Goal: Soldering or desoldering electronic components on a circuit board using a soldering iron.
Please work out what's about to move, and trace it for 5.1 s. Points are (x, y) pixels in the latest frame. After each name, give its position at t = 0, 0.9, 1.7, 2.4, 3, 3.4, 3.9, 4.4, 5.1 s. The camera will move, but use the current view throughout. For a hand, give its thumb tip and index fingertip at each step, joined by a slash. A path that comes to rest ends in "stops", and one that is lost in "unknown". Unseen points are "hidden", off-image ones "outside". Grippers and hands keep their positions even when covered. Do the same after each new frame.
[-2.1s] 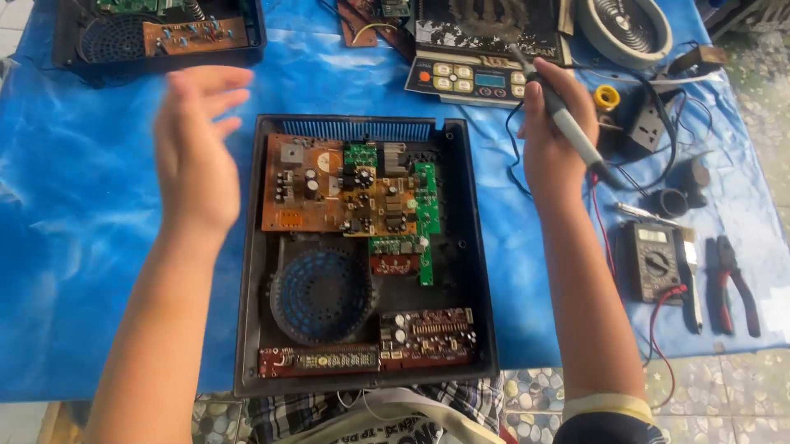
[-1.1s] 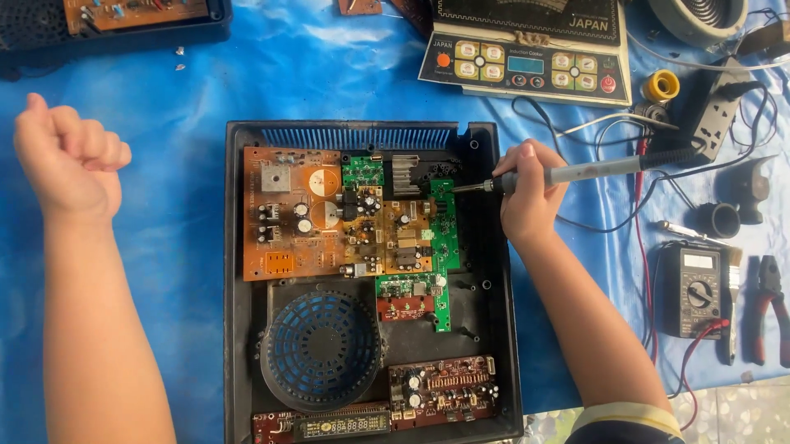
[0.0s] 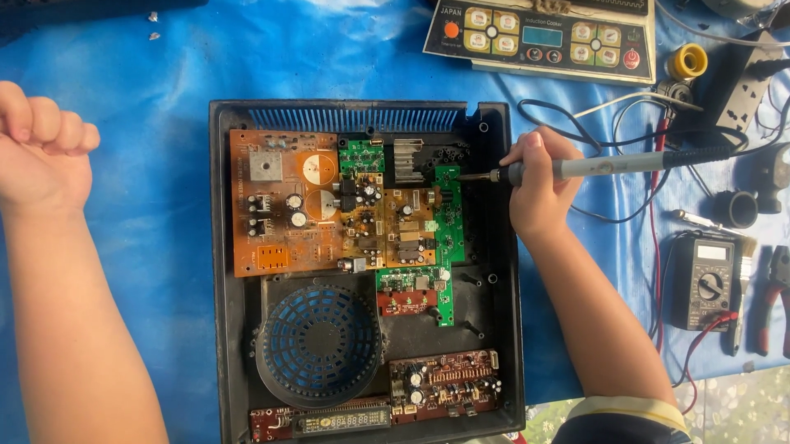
gray soldering iron: (590, 166) (585, 160) (590, 158) (593, 145) (591, 146) (592, 150) stops
left hand: (12, 101)/(17, 134) (214, 133)/(227, 120) (209, 120)/(228, 119) stops

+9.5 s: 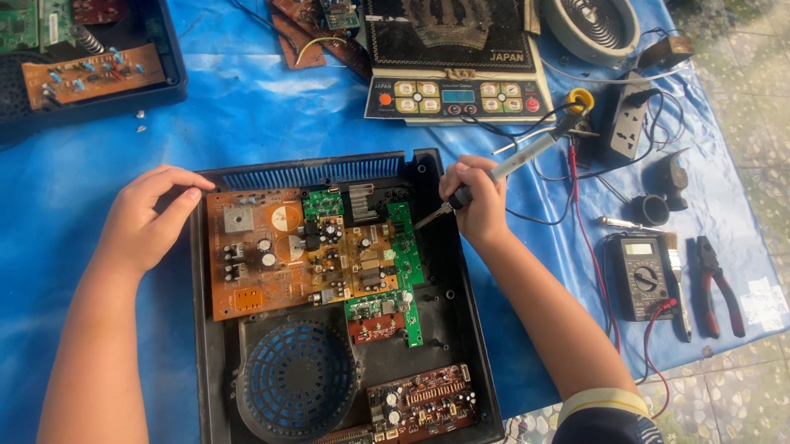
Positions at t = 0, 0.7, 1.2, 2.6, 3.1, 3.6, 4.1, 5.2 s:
gray soldering iron: (502, 169) (494, 176) stops
right hand: (457, 172)/(454, 198) (447, 179)/(442, 202) stops

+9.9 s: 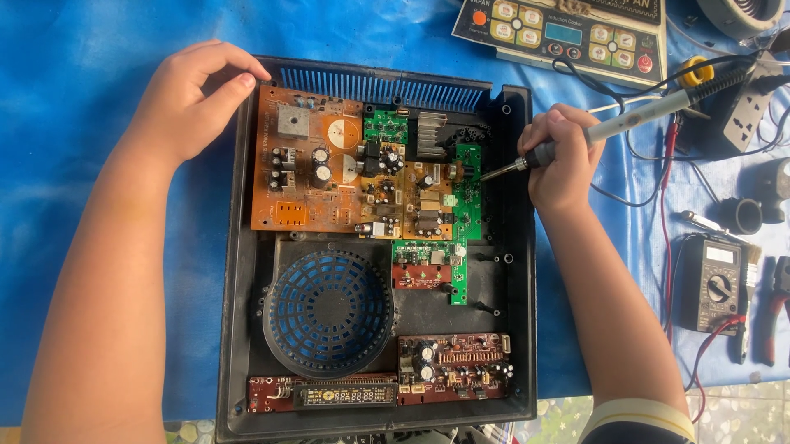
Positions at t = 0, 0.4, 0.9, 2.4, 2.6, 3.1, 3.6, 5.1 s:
gray soldering iron: (612, 127) (613, 127) (611, 127) (637, 213) (599, 234) (604, 239) (604, 238) (608, 244)
right hand: (549, 122)/(535, 150) (549, 122)/(536, 152) (549, 122)/(539, 152) (592, 174)/(563, 168) (520, 193)/(532, 196) (520, 193)/(529, 210) (520, 196)/(533, 215) (531, 194)/(539, 217)

